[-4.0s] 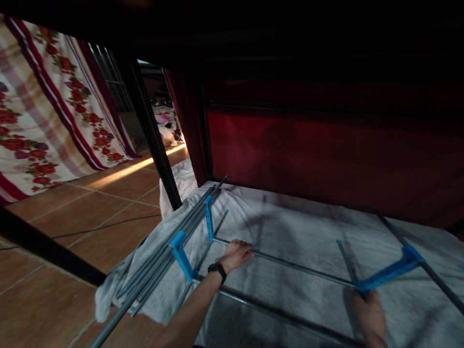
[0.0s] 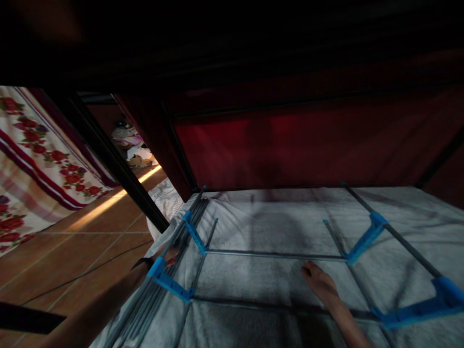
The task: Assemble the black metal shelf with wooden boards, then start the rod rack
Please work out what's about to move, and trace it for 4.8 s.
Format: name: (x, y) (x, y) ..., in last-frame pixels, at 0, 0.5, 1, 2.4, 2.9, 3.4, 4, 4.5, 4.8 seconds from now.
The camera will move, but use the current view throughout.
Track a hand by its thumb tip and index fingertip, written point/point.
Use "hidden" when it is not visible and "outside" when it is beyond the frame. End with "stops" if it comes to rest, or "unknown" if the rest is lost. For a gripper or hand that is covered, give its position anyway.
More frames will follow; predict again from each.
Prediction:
gray metal rod: hidden hidden (247, 192) (291, 278) (272, 268) (259, 267) stops

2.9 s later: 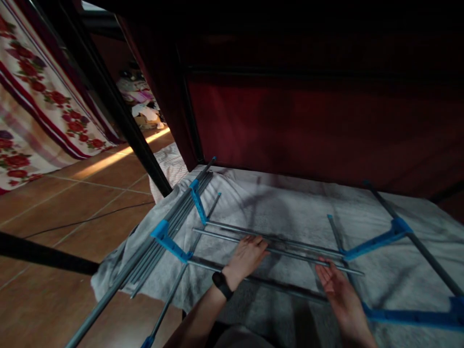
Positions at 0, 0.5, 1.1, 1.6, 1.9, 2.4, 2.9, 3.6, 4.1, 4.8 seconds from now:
gray metal rod: (270, 249) (258, 246) (258, 243) (259, 242) (258, 243) (264, 248) (257, 240) (257, 228) (260, 219) (264, 220)
left hand: (268, 254)/(267, 252) (251, 247)/(251, 246) (249, 244)/(249, 242) (241, 243)/(242, 241) (244, 243)/(245, 242) (244, 247)/(247, 244) (246, 244)/(250, 240) (256, 232)/(255, 230) (257, 224)/(257, 222) (258, 225)/(261, 219)
right hand: (330, 267)/(329, 263) (336, 260)/(337, 260) (342, 251)/(342, 255) (339, 253)/(340, 254) (330, 254)/(330, 255) (324, 257)/(327, 256) (315, 257)/(314, 253) (296, 249)/(293, 242) (293, 248)/(290, 242) (288, 248)/(284, 241)

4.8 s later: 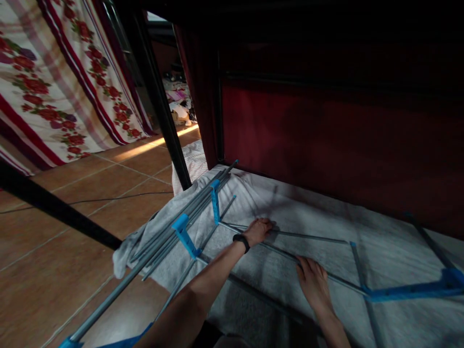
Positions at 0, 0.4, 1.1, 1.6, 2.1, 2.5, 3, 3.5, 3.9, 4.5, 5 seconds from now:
rod rack frame with blue brackets: (274, 275) (274, 274) (273, 271) (273, 273) (281, 274) (289, 273) (280, 267) (280, 267) (277, 266) (279, 272) (276, 277)
left hand: (270, 235)/(274, 230) (216, 234)/(216, 225) (217, 227)/(219, 226) (216, 228)/(217, 227) unknown
right hand: (300, 268)/(296, 259) (286, 260)/(282, 253) (277, 255)/(276, 255) (277, 255)/(277, 255) (283, 255)/(280, 248) (360, 305)/(362, 296) (366, 313)/(372, 293) (367, 313)/(374, 295) (354, 306)/(368, 295) (361, 320)/(377, 318) (353, 316)/(374, 317)

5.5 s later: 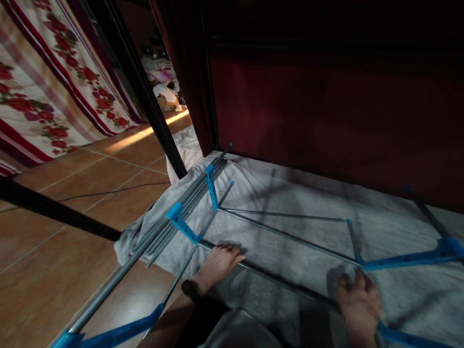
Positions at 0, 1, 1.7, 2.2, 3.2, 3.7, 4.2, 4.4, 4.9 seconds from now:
gray metal rod: (280, 214) (307, 209) (279, 217) (284, 237) (307, 234) (312, 232) (315, 228) (304, 224) (296, 218)
rod rack frame with blue brackets: (273, 257) (276, 255) (297, 254) stops
left hand: (244, 258)/(240, 257) (240, 248)/(239, 252) unknown
right hand: (341, 278)/(352, 267) (308, 213)/(303, 210) (300, 223)/(293, 217) (283, 239)/(278, 235) (321, 237)/(312, 228) (328, 235)/(319, 227) (342, 242)/(337, 225) (371, 259)/(380, 249) (407, 263)/(445, 258)

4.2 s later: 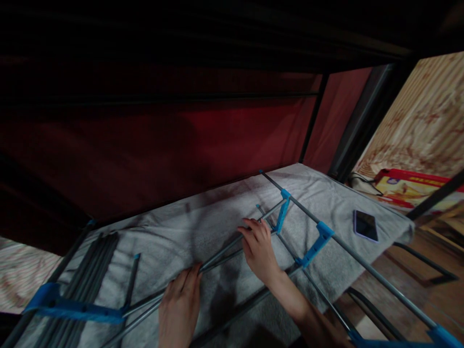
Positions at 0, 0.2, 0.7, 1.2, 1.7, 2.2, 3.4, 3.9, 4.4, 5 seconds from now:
gray metal rod: (220, 252) (214, 253) (204, 256) (194, 253) (193, 250) (192, 260) (208, 285) (219, 287) (217, 285) (213, 285)
left hand: (200, 279)/(201, 265) (198, 276)/(199, 263) (196, 273)/(198, 258) (193, 264)/(196, 251) (190, 261)/(194, 248) (188, 271)/(191, 257) (181, 309)/(189, 304) (188, 314)/(191, 305) (187, 310)/(190, 301) (187, 306)/(190, 300)
right hand: (248, 241)/(237, 231) (267, 236)/(266, 225) (283, 219)/(291, 203) (282, 215)/(288, 199) (282, 216)/(287, 200) (282, 220)/(291, 206) (269, 252)/(269, 251) unknown

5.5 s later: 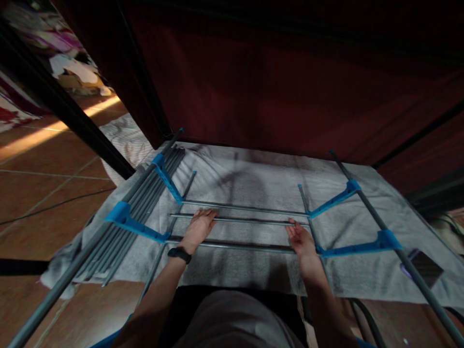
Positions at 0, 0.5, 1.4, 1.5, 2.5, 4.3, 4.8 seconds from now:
gray metal rod: (239, 220) (243, 221) (242, 220) (241, 220) (239, 221) (250, 223) (250, 223)
left hand: (215, 221)/(217, 219) (194, 220)/(197, 218) (197, 218)/(200, 215) (198, 219)/(202, 216) (205, 220)/(207, 218) (218, 224)/(218, 223) (220, 226)/(218, 223)
right hand: (295, 226)/(297, 224) (309, 230)/(311, 228) (301, 222)/(302, 222) (300, 222)/(301, 222) (299, 222)/(298, 223) (295, 229)/(294, 226) (294, 228)/(294, 225)

